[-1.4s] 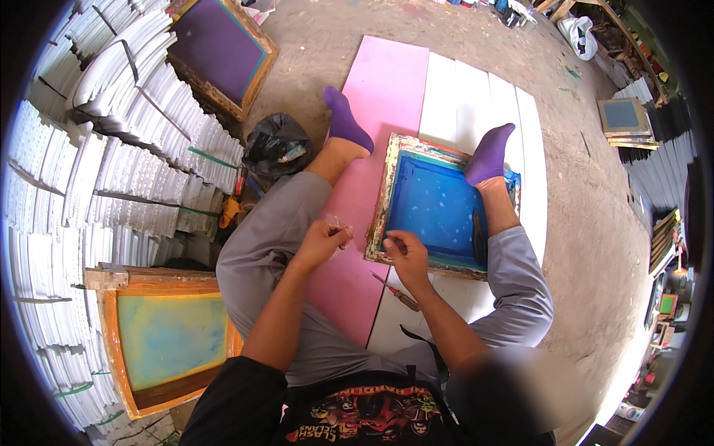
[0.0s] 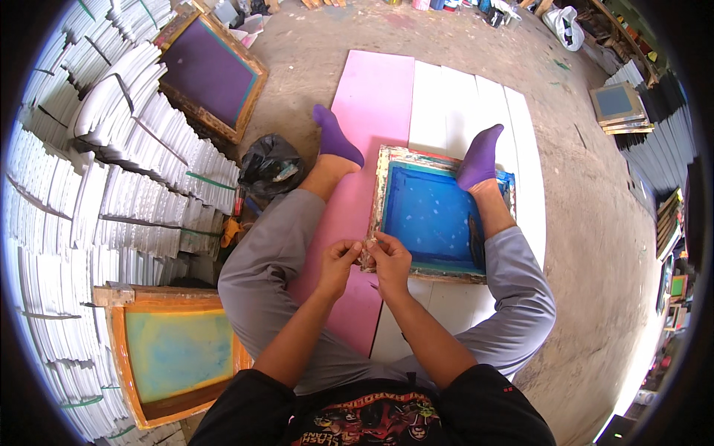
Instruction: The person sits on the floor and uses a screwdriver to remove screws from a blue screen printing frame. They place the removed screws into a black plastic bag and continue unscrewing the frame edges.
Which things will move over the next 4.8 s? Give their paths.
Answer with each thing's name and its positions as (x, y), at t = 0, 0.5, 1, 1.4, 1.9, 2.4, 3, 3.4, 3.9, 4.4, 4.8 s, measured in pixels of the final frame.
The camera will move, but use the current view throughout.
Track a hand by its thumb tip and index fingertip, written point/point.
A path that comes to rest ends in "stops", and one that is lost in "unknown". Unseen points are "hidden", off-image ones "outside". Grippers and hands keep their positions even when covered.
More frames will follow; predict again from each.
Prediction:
crumpled strip of tape: (366, 252) (359, 265) (379, 253) (380, 255) (362, 258) (291, 206) hidden hidden hidden (315, 197) (328, 210)
left hand: (357, 243)/(363, 247) (358, 247)/(365, 249) (377, 255)/(377, 246) (375, 250)/(387, 250) (355, 241)/(362, 238) (284, 192)/(293, 194) (274, 167)/(270, 168) (271, 171)/(270, 171) (269, 172)/(267, 170) (330, 218)/(326, 207) (324, 209)/(320, 210)
right hand: (371, 241)/(371, 237) (368, 254)/(366, 244) (387, 241)/(387, 242) (384, 251)/(385, 252) (365, 255)/(365, 243) (296, 194)/(292, 186) (292, 194)/(293, 181) (295, 194)/(296, 184) (317, 201)/(319, 191) (382, 261)/(388, 256) (357, 263)/(361, 251)

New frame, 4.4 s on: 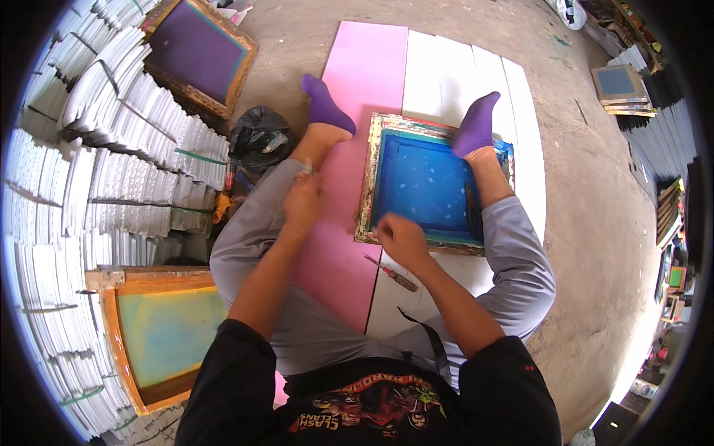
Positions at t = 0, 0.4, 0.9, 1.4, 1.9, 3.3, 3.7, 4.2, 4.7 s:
red-handled screwdriver: (392, 273) (392, 273) (392, 273) (392, 273) (392, 273) (390, 243) (387, 247) (384, 252) (384, 256)
crumpled strip of tape: (306, 167) (318, 180) (292, 155) hidden hidden hidden hidden hidden hidden
left hand: (321, 189)/(317, 178) (314, 178)/(310, 180) (280, 159)/(280, 163) (260, 155)/(260, 157) (261, 161)/(251, 157) (358, 225)/(357, 229) stops
right hand: (375, 231)/(381, 226) (349, 233)/(353, 221) (296, 166)/(297, 154) (270, 146)/(265, 137) (267, 147)/(267, 142) (393, 251)/(391, 237) (389, 251)/(385, 241) (388, 257)/(385, 248) (387, 260)/(386, 251)

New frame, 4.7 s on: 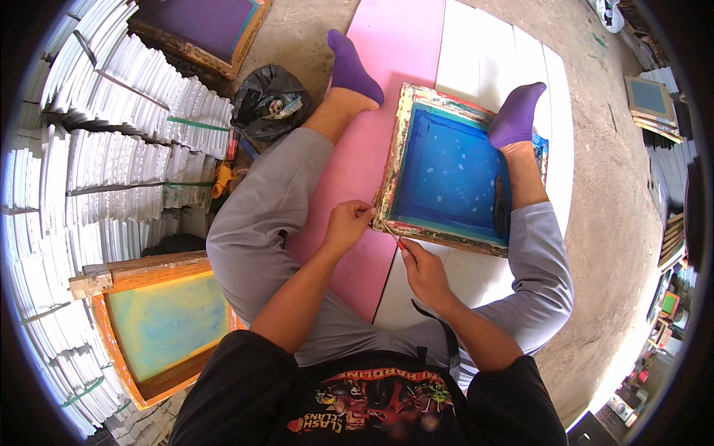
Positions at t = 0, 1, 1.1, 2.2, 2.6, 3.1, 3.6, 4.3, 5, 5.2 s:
red-handled screwdriver: (402, 246) (404, 247) (404, 248) (394, 258) (394, 257) (391, 256) (394, 257) (405, 235) stops
small tape scrap: hidden hidden hidden hidden (374, 204) (370, 198) (260, 104) hidden hidden hidden
left hand: (373, 209)/(372, 211) (373, 209)/(372, 209) (373, 210)/(372, 210) (375, 217)/(376, 214) (371, 203)/(368, 202) (366, 184)/(366, 191) (258, 100)/(257, 101) (246, 106)/(242, 97) (306, 123)/(300, 122) (356, 191)/(352, 186)
right hand: (405, 252)/(403, 240) (404, 256)/(405, 243) (403, 256)/(404, 244) (396, 263)/(400, 257) (395, 263)/(399, 256) (395, 263)/(397, 256) (396, 265)/(398, 255) (406, 244)/(410, 231) stops

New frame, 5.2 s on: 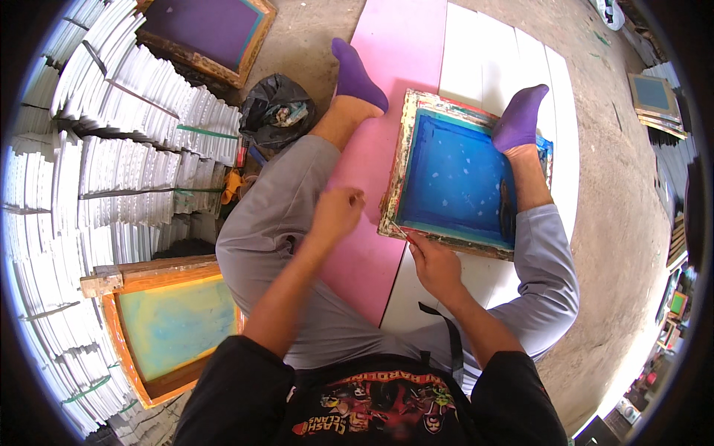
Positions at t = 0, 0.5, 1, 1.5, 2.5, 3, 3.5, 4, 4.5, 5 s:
red-handled screwdriver: (411, 241) (407, 238) (406, 243) (407, 246) (411, 231) (415, 215) (415, 205) (426, 212) (414, 207) (411, 211)
left hand: (362, 196)/(359, 192) (378, 220)/(381, 212) (379, 220)/(380, 212) (381, 218)/(380, 213) (382, 210)/(379, 212) (389, 199)/(383, 202) (389, 192)/(384, 195) (394, 166)/(388, 167) (389, 194)/(386, 190) (387, 198)/(385, 194)
right hand: (414, 246)/(413, 235) (410, 239)/(409, 233) (410, 245)/(413, 244) (409, 247)/(409, 244) (410, 235)/(410, 226) (415, 218)/(415, 207) (415, 211)/(417, 198) (426, 220)/(428, 206) (416, 216)/(414, 201) (414, 220)/(412, 206)

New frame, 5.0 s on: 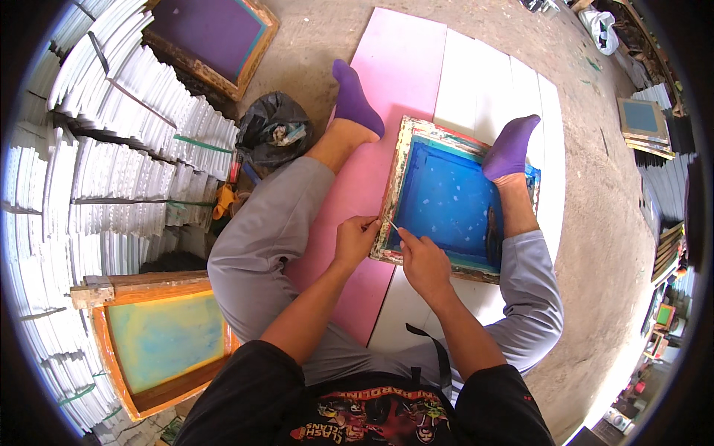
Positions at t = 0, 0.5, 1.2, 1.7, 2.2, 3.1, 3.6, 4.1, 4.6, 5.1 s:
right hand: (404, 244)/(403, 230) (396, 248)/(395, 232) (403, 245)/(402, 233) (410, 237)/(404, 226) (410, 235)/(403, 223) (408, 228)/(399, 224) (413, 237)/(410, 228) (405, 242)/(404, 233) stops

